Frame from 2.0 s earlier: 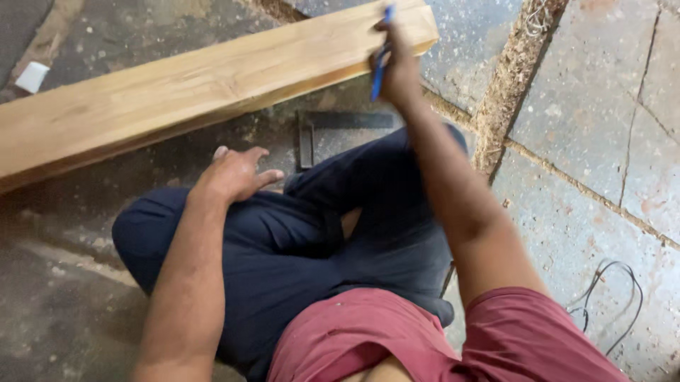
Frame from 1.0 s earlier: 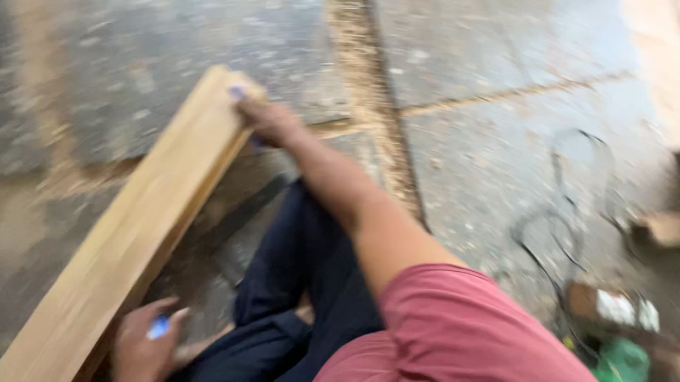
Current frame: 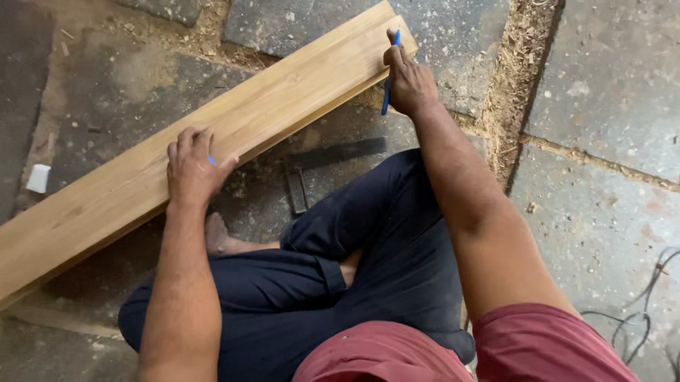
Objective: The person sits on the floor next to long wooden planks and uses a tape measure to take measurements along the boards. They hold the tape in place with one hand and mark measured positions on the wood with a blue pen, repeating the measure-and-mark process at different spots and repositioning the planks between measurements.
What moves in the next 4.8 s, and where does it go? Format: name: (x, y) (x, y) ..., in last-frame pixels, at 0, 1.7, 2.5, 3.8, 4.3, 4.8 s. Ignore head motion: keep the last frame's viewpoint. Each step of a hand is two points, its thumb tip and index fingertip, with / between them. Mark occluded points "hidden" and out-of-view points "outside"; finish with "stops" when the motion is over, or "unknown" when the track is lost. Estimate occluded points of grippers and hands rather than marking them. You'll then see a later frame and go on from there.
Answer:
blue pen: (391, 72) (329, 110) (347, 115) (275, 154) (260, 158) (299, 111)
stack of long wooden planks: (181, 164) (260, 107) (163, 171) (134, 184) (140, 180) (182, 162)
right hand: (394, 64)/(387, 51) (320, 91)/(326, 93) (342, 118)/(335, 100) (277, 159)/(270, 144) (260, 160)/(255, 148) (304, 132)/(286, 96)

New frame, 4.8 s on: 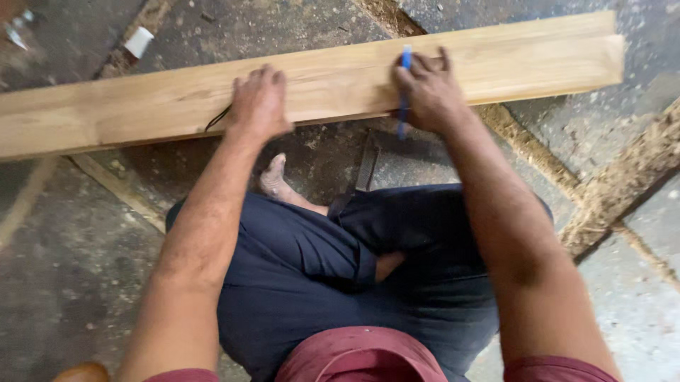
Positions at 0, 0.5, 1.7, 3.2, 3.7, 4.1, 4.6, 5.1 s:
blue pen: (404, 91) (496, 118) (438, 114) (305, 123) (256, 129) (234, 137) (208, 139) (205, 120)
blue and white tape measure: hidden hidden hidden hidden hidden hidden (22, 139) (103, 139)
stack of long wooden planks: (271, 90) (321, 75) (314, 77) (284, 80) (241, 93) (241, 93) (241, 93) (333, 81)
left hand: (287, 125)/(279, 78) (440, 101)/(440, 52) (335, 104)/(325, 82) unknown
right hand: (397, 115)/(399, 70) (481, 128)/(504, 109) (441, 120)/(439, 107) (306, 121)/(299, 113) (264, 131)/(246, 117) (244, 135)/(227, 122) (208, 139)/(194, 118) (200, 123)/(188, 103)

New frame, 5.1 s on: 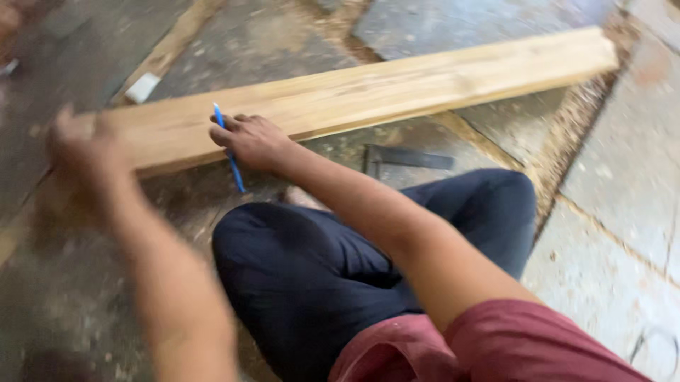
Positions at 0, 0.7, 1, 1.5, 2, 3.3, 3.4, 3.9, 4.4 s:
blue pen: (228, 147) (360, 168) (371, 166) (368, 168) (341, 112) (353, 120) (354, 121) (366, 114) (377, 131)
blue and white tape measure: (126, 173) (202, 172) (227, 171) (339, 175) (258, 137) (259, 137) (258, 137) (259, 135) (330, 193)
stack of long wooden planks: (361, 95) (377, 102) (443, 86) (459, 81) stops
left hand: (86, 109)/(58, 100) (140, 160)/(135, 173) (235, 148)/(236, 159) (339, 182)/(345, 140) (269, 127)/(264, 125) (266, 123)/(264, 125) (267, 125)/(264, 124) (263, 121)/(262, 122) (315, 168)/(315, 166)
right hand: (224, 151)/(213, 133) (353, 164)/(358, 147) (364, 162)/(363, 151) (353, 174)/(362, 163) (332, 112)/(327, 109) (327, 122)/(327, 118) (327, 122)/(326, 118) (340, 109)/(338, 110) (354, 125)/(351, 120)

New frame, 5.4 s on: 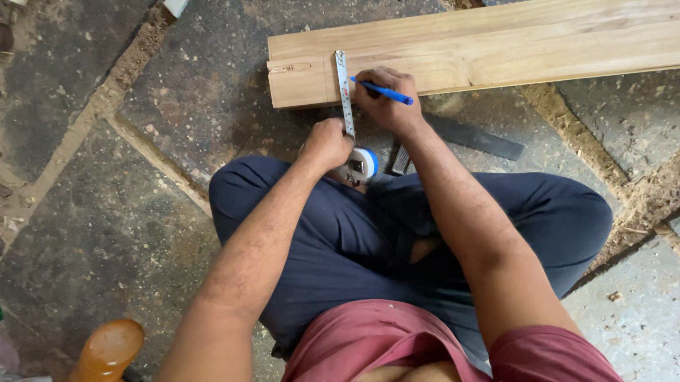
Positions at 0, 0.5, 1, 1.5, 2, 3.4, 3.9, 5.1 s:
blue pen: (382, 91) (376, 91) (435, 158) (404, 149) (439, 145) (409, 89) (412, 86) (473, 63)
blue and white tape measure: (362, 163) (354, 160) (287, 112) (312, 112) (306, 77) (331, 79) (333, 80) (347, 84)
left hand: (347, 136)/(348, 133) (343, 133)/(339, 133) (285, 71)/(296, 73) (317, 75)/(323, 85) (304, 30)/(318, 33) (342, 89)/(319, 55) (334, 89)/(321, 51) (343, 93)/(346, 62)
right hand: (358, 85)/(360, 79) (355, 84)/(358, 77) (408, 154)/(403, 141) (391, 145)/(396, 138) (411, 140)/(411, 130) (373, 88)/(375, 81) (379, 80)/(382, 74) (428, 65)/(425, 65)

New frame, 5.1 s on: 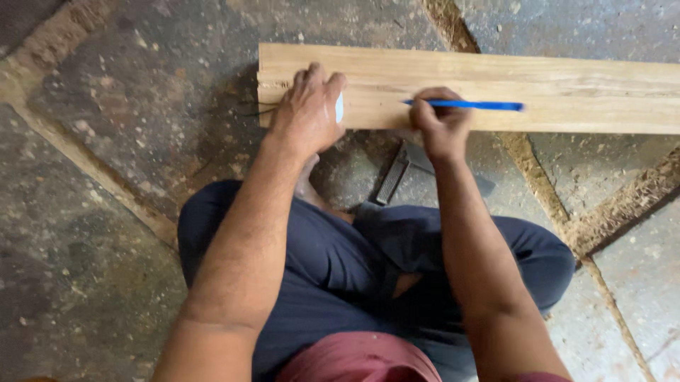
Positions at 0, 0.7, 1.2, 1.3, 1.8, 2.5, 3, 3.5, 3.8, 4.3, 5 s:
blue pen: (464, 105) (471, 111) (594, 167) (475, 171) (461, 136) (453, 142) (473, 105) (491, 104) (503, 104) (473, 115) (465, 131)
blue and white tape measure: (337, 106) (347, 117) (343, 112) (348, 114) (351, 142) (383, 123) (361, 91) (356, 89) (362, 88) (370, 87) (369, 88)
left hand: (332, 116)/(339, 83) (341, 123)/(350, 96) (343, 126)/(354, 90) (352, 128)/(364, 99) (357, 148)/(364, 134) (389, 128)/(411, 93) (364, 88)/(360, 86) (361, 92)/(362, 85) (369, 89)/(366, 87) (376, 81)/(375, 81) (377, 85)/(372, 86)
right hand: (420, 99)/(417, 98) (429, 108)/(430, 107) (523, 146)/(520, 139) (463, 147)/(461, 135) (442, 122)/(445, 117) (425, 132)/(433, 124) (457, 88)/(457, 87) (545, 93)/(534, 93) (470, 91)/(467, 98) (442, 102)/(446, 98) (440, 112)/(443, 109)

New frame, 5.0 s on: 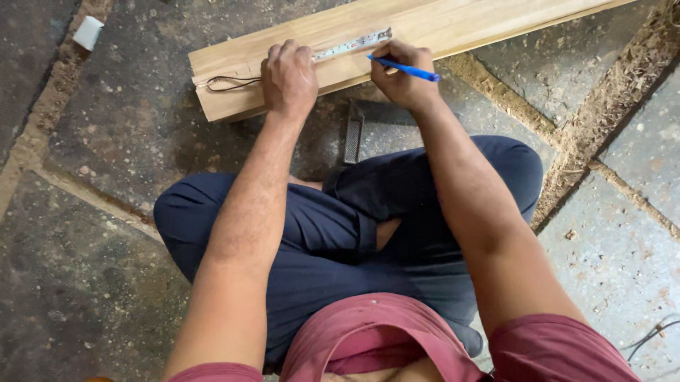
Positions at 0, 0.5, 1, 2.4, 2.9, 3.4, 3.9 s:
blue pen: (405, 68) (402, 63) (406, 58) (465, 39) (494, 40) (606, 55) (592, 42)
blue and white tape measure: (305, 60) (307, 61) (306, 61) (303, 55) (295, 67) (285, 66) (344, 50)
left hand: (310, 55)/(308, 58) (312, 54)/(311, 56) (313, 54)/(310, 58) (312, 51)/(310, 50) (304, 66)/(303, 60) (290, 65)/(289, 61) (346, 44)/(348, 51)
right hand: (375, 58)/(377, 55) (370, 55)/(377, 53) (375, 52)/(380, 49) (429, 14)/(429, 6) (477, 9)/(451, 19) (608, 6)/outside (591, 12)/outside

